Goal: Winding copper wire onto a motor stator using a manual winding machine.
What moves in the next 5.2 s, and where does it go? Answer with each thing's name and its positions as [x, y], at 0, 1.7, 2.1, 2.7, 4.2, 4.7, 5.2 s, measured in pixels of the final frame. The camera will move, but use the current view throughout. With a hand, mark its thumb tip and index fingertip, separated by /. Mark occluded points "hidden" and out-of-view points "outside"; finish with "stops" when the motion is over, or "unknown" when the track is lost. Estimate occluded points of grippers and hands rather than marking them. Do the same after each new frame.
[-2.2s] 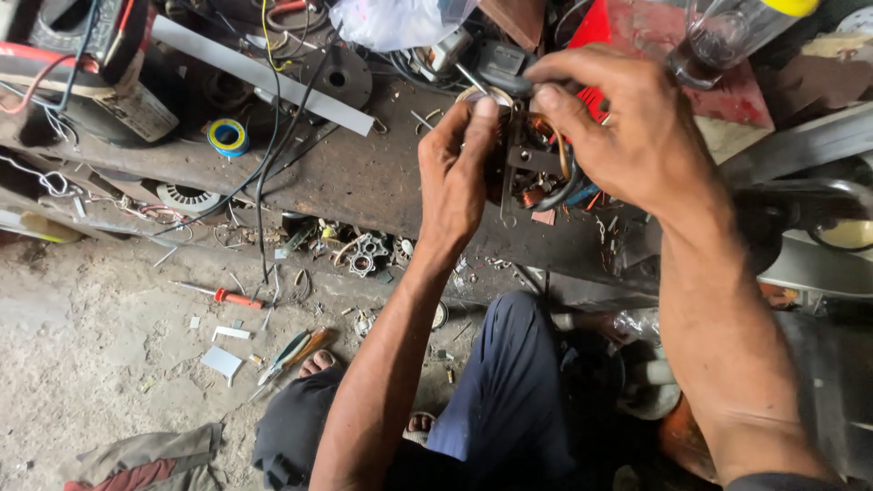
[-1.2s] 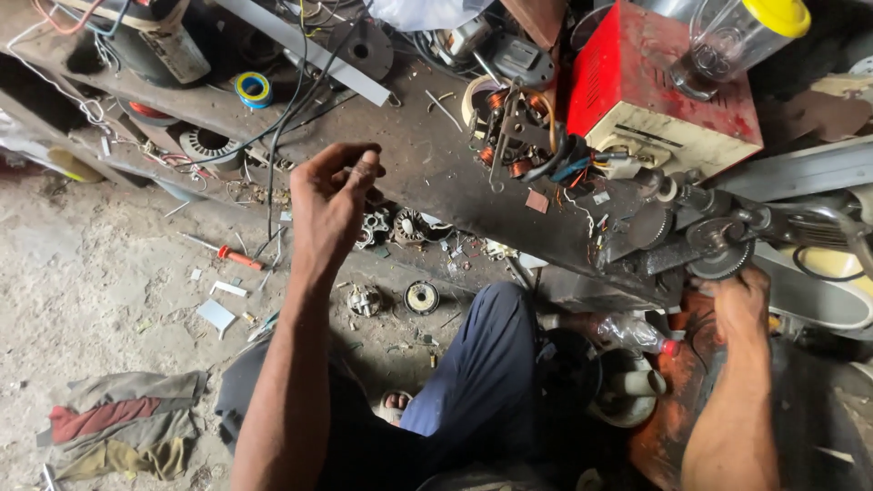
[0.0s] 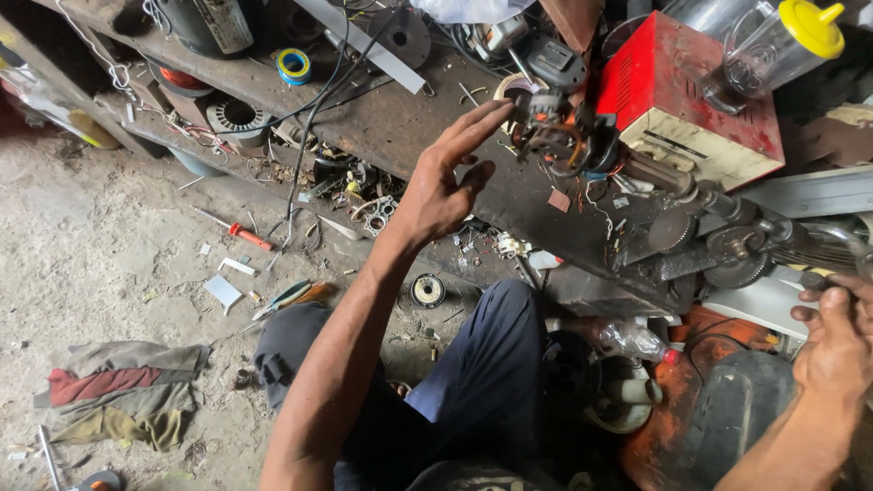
motor stator with copper coils: [552, 131] [640, 196] [509, 139] [530, 149] [544, 136] [549, 126] [539, 130]
winding machine crank handle: [810, 278] hidden hidden [818, 294] [798, 278] [784, 256] [721, 288]
left hand: [487, 170]/[508, 109] [604, 127]/[630, 145] [434, 87]/[490, 97] [444, 82]/[514, 101] [448, 133]/[454, 111] [463, 154]/[477, 119] [448, 161]/[463, 122]

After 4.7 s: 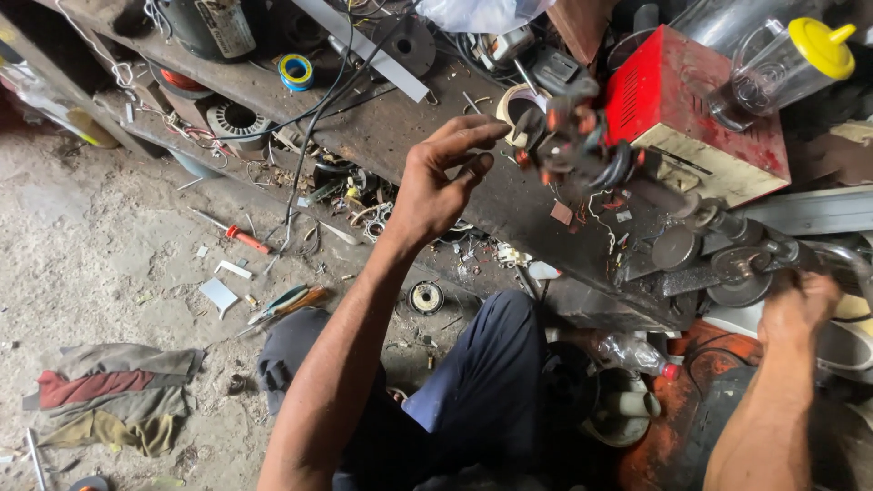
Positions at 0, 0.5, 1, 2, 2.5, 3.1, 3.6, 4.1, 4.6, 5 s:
motor stator with copper coils: [562, 136] [553, 139] [549, 138] [550, 153] [550, 151] [539, 166] [539, 166] [539, 166] hidden hidden
winding machine crank handle: [791, 270] [729, 300] [806, 287] [833, 268] [832, 269] [809, 250] hidden hidden hidden hidden
small metal motor housing part: [374, 304] [374, 304] [374, 304] [374, 304] [374, 304] [374, 304] [374, 304] [372, 310] [371, 316] [364, 201]
left hand: [490, 163]/[507, 129] [475, 170]/[493, 132] [481, 171]/[482, 122] [530, 143]/[530, 110] [511, 149]/[509, 137] [357, 279]/[348, 247] [315, 362]/[283, 329] [407, 293]/[405, 291] [463, 315]/[460, 316] [479, 384]/[469, 376]
right hand: [791, 281]/[801, 264] [742, 320]/[746, 309] [832, 301]/[841, 290] [842, 281]/[845, 270] [840, 279]/[845, 267] [674, 359]/[684, 361] [511, 363]/[522, 338] [399, 340]/[402, 318] [391, 320]/[395, 313] [410, 218]/[421, 192]

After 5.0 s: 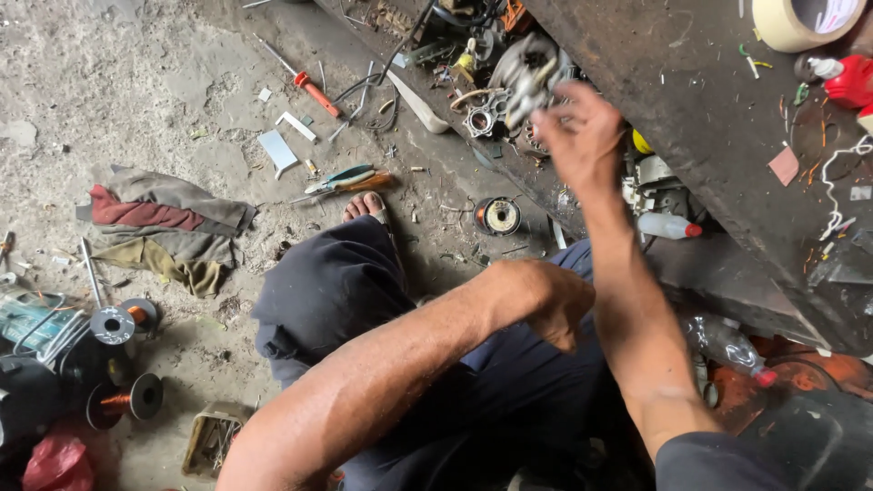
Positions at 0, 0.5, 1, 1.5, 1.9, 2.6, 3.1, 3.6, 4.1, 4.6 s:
left hand: [563, 348]/[547, 333] [522, 157]/[513, 173] [502, 144]/[494, 154] [508, 140]/[499, 150] [489, 138]/[475, 148] [496, 153]/[475, 159] [499, 152]/[492, 170] [497, 145]/[490, 160] [598, 194]/[584, 193] [549, 168]/[527, 173]
right hand: [535, 121]/[558, 89] [573, 131]/[570, 96] [481, 235]/[485, 214] [504, 228]/[509, 233] [509, 223]/[510, 224] [510, 234]/[508, 228] [512, 233]/[512, 231] [500, 217]/[502, 211] [539, 220]/[540, 218] [521, 206]/[521, 204]

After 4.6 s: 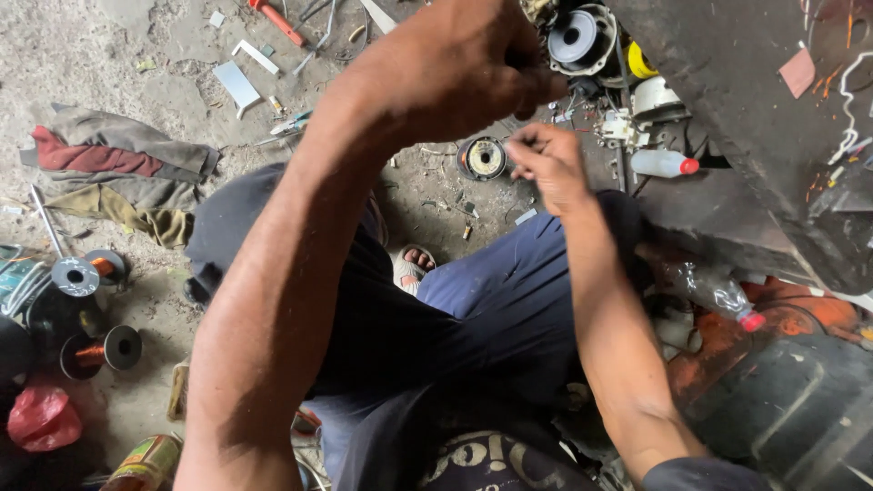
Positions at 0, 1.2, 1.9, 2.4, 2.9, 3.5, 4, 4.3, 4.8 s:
thin copper wire strand: hidden hidden hidden hidden hidden hidden hidden [511, 63] [566, 104]
left hand: [550, 87]/[522, 96] [504, 52]/[483, 27] [513, 40]/[494, 18] [523, 28]/[512, 21] [518, 43]/[518, 38] [514, 59]/[509, 53] [502, 74]/[504, 87] [488, 42]/[491, 33] outside
right hand: [510, 149]/[511, 147] [486, 138]/[481, 128] [466, 116]/[465, 107] [458, 139]/[463, 126] [468, 169]/[475, 163] [466, 170]/[471, 164] [548, 90]/[537, 44] [526, 84]/[526, 81] [587, 112]/[590, 108]

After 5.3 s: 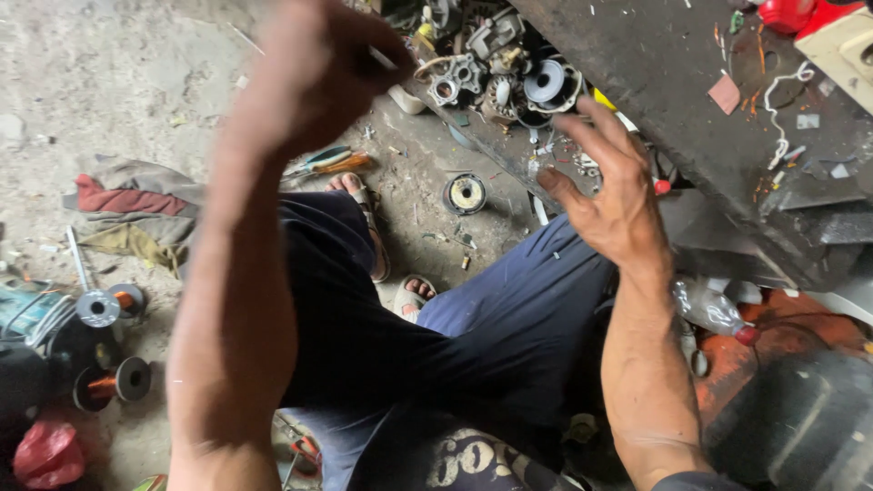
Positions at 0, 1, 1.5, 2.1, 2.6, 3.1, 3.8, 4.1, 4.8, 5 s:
thin copper wire strand: [532, 132] [484, 119] [491, 109] hidden hidden hidden hidden [602, 215] [622, 210] [637, 205]
left hand: [403, 67]/[416, 66] [473, 123]/[474, 125] [384, 39]/[396, 45] [506, 63]/outside [531, 126]/[539, 106] [558, 114]/[546, 108] [570, 154]/[562, 173] [593, 215]/[583, 229] [604, 216]/[604, 221] [607, 206]/[600, 217]
right hand: [550, 169]/[560, 119] [487, 139]/[486, 123] [530, 134]/[532, 122] [501, 152]/[502, 145] [547, 131]/[542, 138] [566, 142]/[558, 145] [551, 186]/[552, 180] [608, 241]/[634, 207] [638, 220]/[631, 221] [672, 216]/[688, 211]

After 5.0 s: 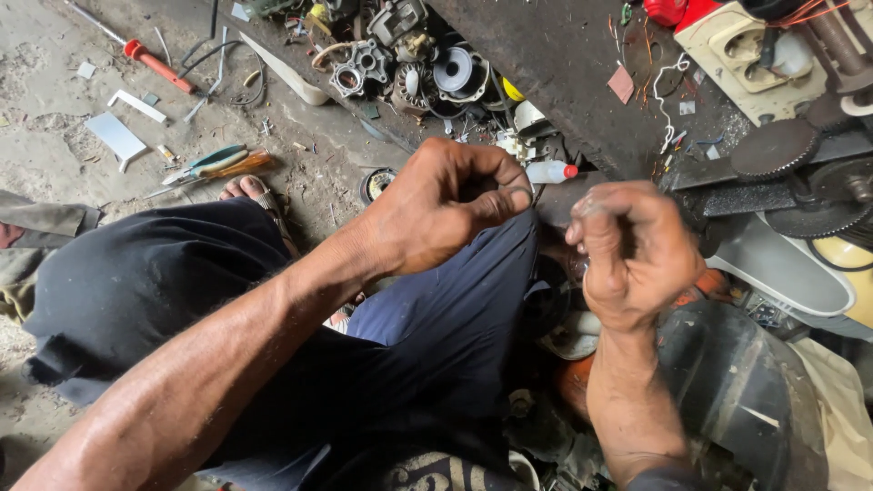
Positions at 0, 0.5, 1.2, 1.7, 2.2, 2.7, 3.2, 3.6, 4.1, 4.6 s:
thin copper wire strand: [551, 202] [533, 209] [543, 211] [537, 216] [546, 220] [552, 244] [559, 233] [565, 234] [541, 225] [547, 221]
left hand: [522, 208]/[517, 220] [520, 213]/[515, 225] [519, 217]/[514, 228] [516, 219]/[508, 233] [525, 228]/[521, 243] [521, 248]/[525, 259] [520, 240]/[514, 255] [521, 238]/[513, 255] [518, 232]/[511, 247] [517, 231]/[513, 244]
right hand: [586, 208]/[600, 201] [541, 201]/[555, 205] [566, 214]/[567, 213] [585, 223]/[575, 206] [570, 212]/[568, 218] [576, 254]/[575, 218] [604, 218]/[597, 229] [646, 210]/[624, 235] [558, 217]/[561, 219] [576, 201]/[578, 214]

